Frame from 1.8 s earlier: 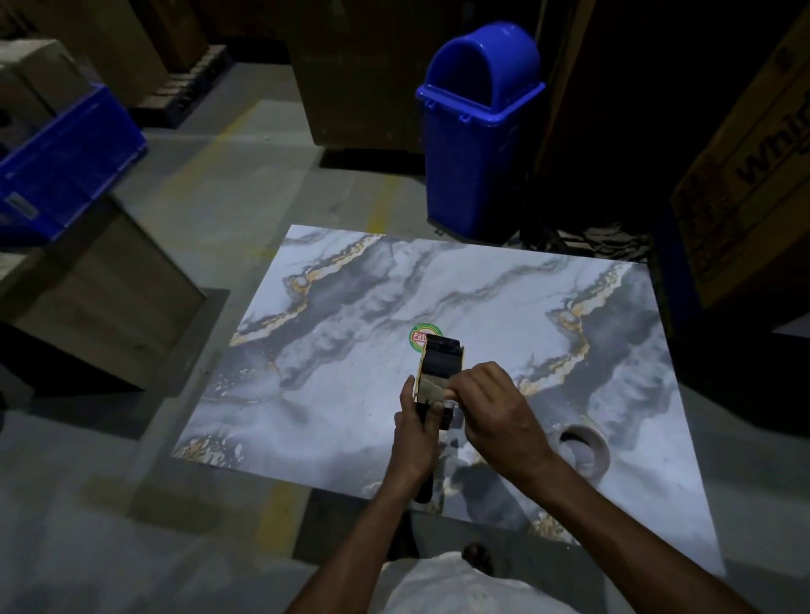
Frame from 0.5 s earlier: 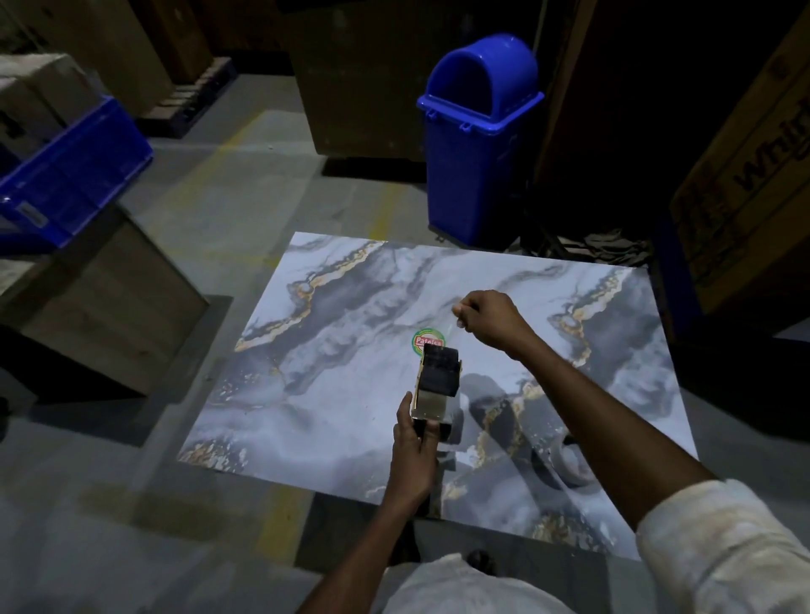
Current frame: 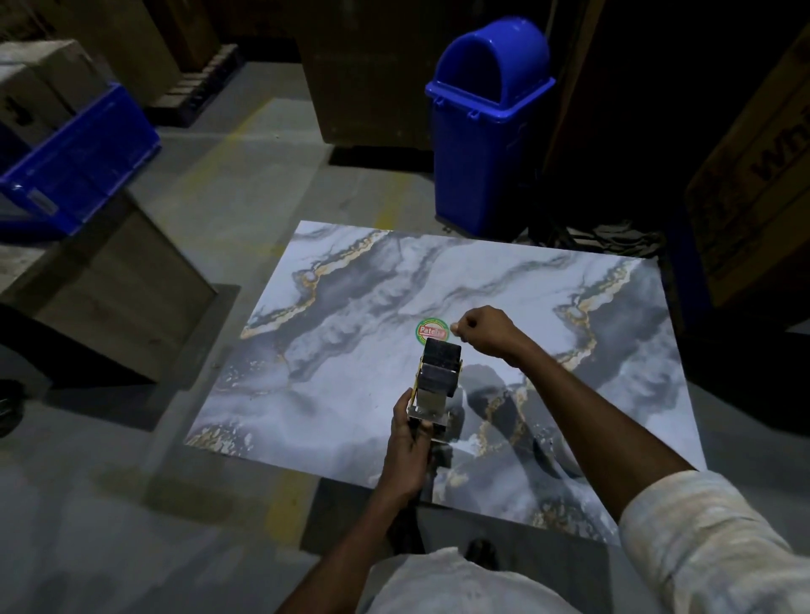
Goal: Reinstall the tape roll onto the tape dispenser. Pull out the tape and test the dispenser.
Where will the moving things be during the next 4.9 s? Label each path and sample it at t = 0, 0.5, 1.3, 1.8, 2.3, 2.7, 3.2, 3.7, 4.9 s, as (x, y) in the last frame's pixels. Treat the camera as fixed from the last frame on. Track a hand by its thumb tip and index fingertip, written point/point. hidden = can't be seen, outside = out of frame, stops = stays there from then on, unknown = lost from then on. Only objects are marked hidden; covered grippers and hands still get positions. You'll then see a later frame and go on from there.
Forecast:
yellow and black tape dispenser with clear tape roll: (435, 391) (436, 391) (437, 386) (439, 382) (440, 377) (442, 374) (443, 378) (451, 381) (470, 479)
left hand: (432, 412)/(414, 386) (432, 411)/(421, 385) (433, 410)/(423, 385) (441, 392)/(431, 388) (439, 376)/(427, 398) (434, 375)/(427, 395) (432, 368)/(427, 399) (437, 374)/(446, 405) (434, 392)/(429, 434)
right hand: (454, 326)/(463, 341) (451, 333)/(460, 346) (468, 352)/(466, 356) (466, 380)/(478, 350) (441, 382)/(476, 358) (445, 384)/(472, 365) (454, 368)/(475, 367) (470, 390)/(431, 411) (459, 528)/(500, 483)

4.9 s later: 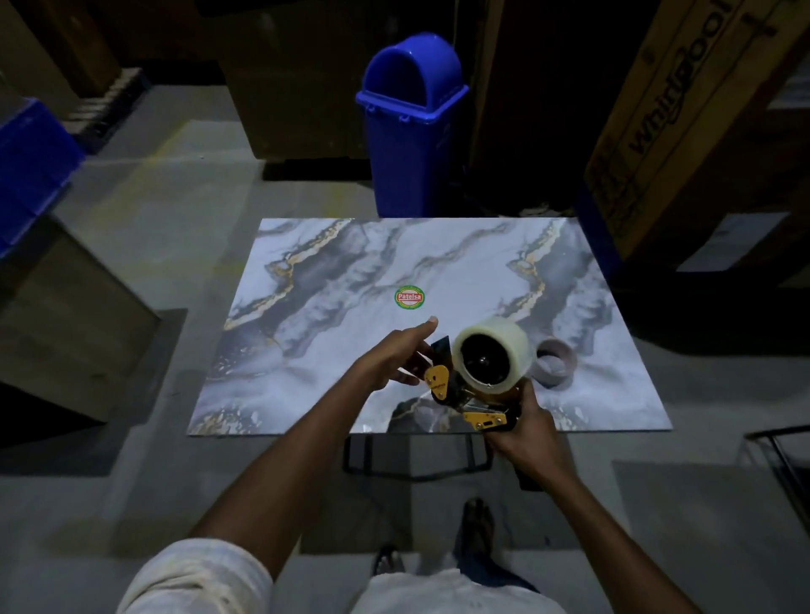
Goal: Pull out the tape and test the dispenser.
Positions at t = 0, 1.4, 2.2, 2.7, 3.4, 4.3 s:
yellow and black tape dispenser with clear tape roll: (476, 382) (517, 454) (532, 475) (510, 471) (490, 471) (494, 510)
left hand: (434, 319)/(433, 360) (468, 389)/(455, 396) (487, 405)/(473, 415) (484, 405)/(474, 410) (477, 404)/(473, 411) (464, 391)/(467, 399)
right hand: (475, 422)/(500, 379) (513, 513)/(530, 481) (538, 542)/(567, 484) (514, 528)/(529, 507) (515, 523)/(509, 526) (538, 551)/(534, 544)

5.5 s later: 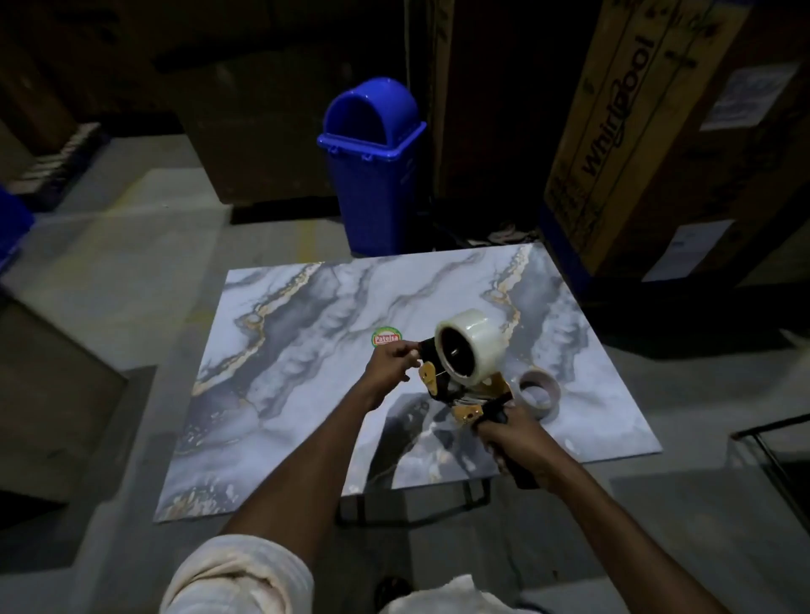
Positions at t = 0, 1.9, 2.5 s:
yellow and black tape dispenser with clear tape roll: (466, 375) (432, 284) (393, 317)
left hand: (413, 357)/(422, 354) (422, 295)/(412, 256) (377, 332)/(346, 312)

